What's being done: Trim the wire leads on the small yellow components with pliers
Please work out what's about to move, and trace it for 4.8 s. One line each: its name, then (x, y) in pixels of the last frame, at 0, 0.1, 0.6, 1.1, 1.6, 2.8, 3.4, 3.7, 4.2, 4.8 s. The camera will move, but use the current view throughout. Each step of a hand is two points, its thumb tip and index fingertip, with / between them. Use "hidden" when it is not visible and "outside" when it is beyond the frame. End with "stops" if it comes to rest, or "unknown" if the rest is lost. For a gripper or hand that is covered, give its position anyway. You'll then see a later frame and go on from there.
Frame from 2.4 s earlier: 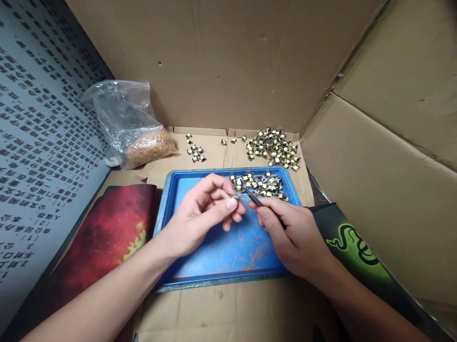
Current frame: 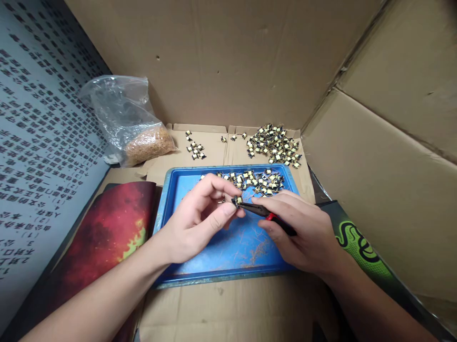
red-handled needle-nose pliers: (267, 215) (267, 215) (266, 217) (282, 205) (244, 231) (257, 240) stops
small yellow component with wire leads: (238, 201) (238, 202) (236, 204) (231, 196) (201, 153) hidden hidden hidden hidden hidden
small yellow component with wire leads: hidden hidden hidden hidden hidden (237, 194) (242, 207) (247, 215) (249, 216) (245, 210)
left hand: (235, 208)/(238, 198) (235, 209)/(239, 199) (243, 216)/(241, 202) (233, 203)/(231, 194) (203, 157)/(208, 154) (234, 200)/(243, 192) (240, 210)/(247, 200) (246, 220)/(250, 219) (241, 219)/(249, 224) (239, 214)/(245, 222)
right hand: (260, 222)/(250, 205) (259, 223)/(249, 207) (260, 224)/(253, 218) (277, 209)/(270, 200) (239, 238)/(235, 228) (253, 204)/(242, 205) (240, 213)/(243, 212) (242, 222)/(252, 226) (258, 216)/(254, 221) (252, 217)/(250, 213)

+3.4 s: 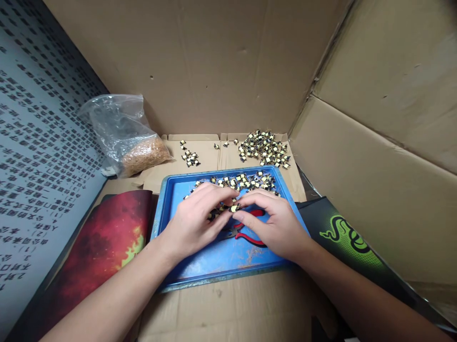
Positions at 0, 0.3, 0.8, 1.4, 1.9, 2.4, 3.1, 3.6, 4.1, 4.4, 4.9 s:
small yellow component with wire leads: (234, 207) (239, 214) (240, 214) (236, 209) (240, 210) (238, 216) (240, 218) (237, 213) (235, 212) (234, 209) (233, 209)
left hand: (233, 210)/(238, 200) (238, 218)/(241, 217) (233, 217)/(240, 221) (231, 213)/(236, 220) (245, 223)/(241, 216) (242, 222)/(231, 232) (241, 223)/(233, 235) (242, 218)/(232, 230) (239, 214)/(225, 231) (233, 212)/(220, 227) (233, 207)/(227, 228)
right hand: (234, 214)/(236, 212) (235, 221)/(245, 225) (249, 214)/(246, 219) (243, 215)/(241, 212) (247, 211)/(250, 217) (244, 214)/(241, 211) (243, 210)/(246, 217) (246, 206)/(251, 213) (243, 211)/(243, 216) (244, 216)/(248, 225) (252, 206)/(255, 213)

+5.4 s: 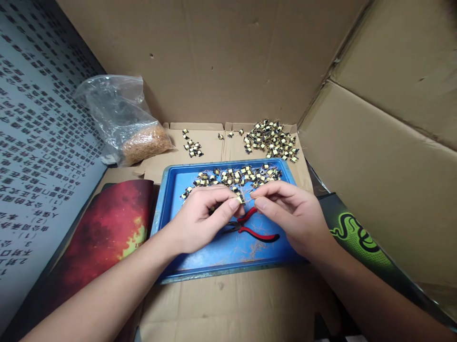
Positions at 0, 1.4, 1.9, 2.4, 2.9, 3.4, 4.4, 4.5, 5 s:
small yellow component with wire leads: (240, 200) (243, 208) (240, 207) (242, 208) (243, 211) (241, 210) (242, 218) stops
left hand: (243, 202)/(241, 219) (245, 213)/(240, 224) (246, 214)/(239, 225) (247, 211)/(237, 227) (254, 213)/(233, 232) (252, 212)/(228, 230) (244, 218)/(218, 229) (239, 221)/(218, 230) (237, 216)/(219, 224)
right hand: (253, 202)/(253, 200) (257, 207)/(261, 210) (253, 217)/(253, 207) (248, 207)/(252, 219) (251, 204)/(258, 220) (251, 214)/(252, 217) (252, 219)/(255, 226) (252, 220)/(254, 225) (250, 222)/(249, 226)

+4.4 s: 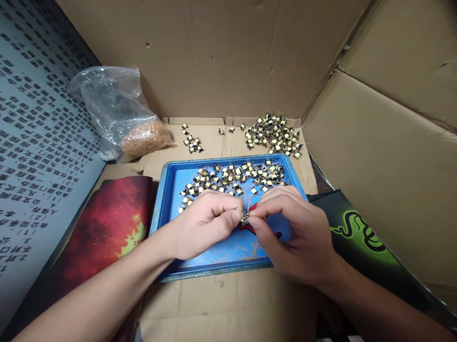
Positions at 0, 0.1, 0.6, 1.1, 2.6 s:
left hand: (245, 216)/(218, 227) (240, 219)/(218, 228) (238, 214)/(219, 222) (243, 206)/(227, 233) (253, 208)/(226, 227)
right hand: (254, 217)/(257, 225) (254, 218)/(256, 224) (251, 220)/(251, 225) (251, 217)/(252, 225) (247, 213)/(249, 214)

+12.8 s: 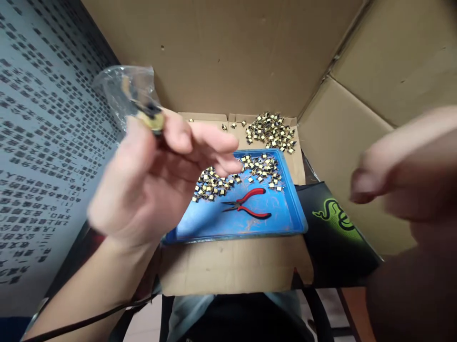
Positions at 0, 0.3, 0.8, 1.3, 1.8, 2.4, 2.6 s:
small yellow component with wire leads: (151, 120) (172, 120) (198, 120) (215, 121) (237, 185) (239, 193) (239, 194)

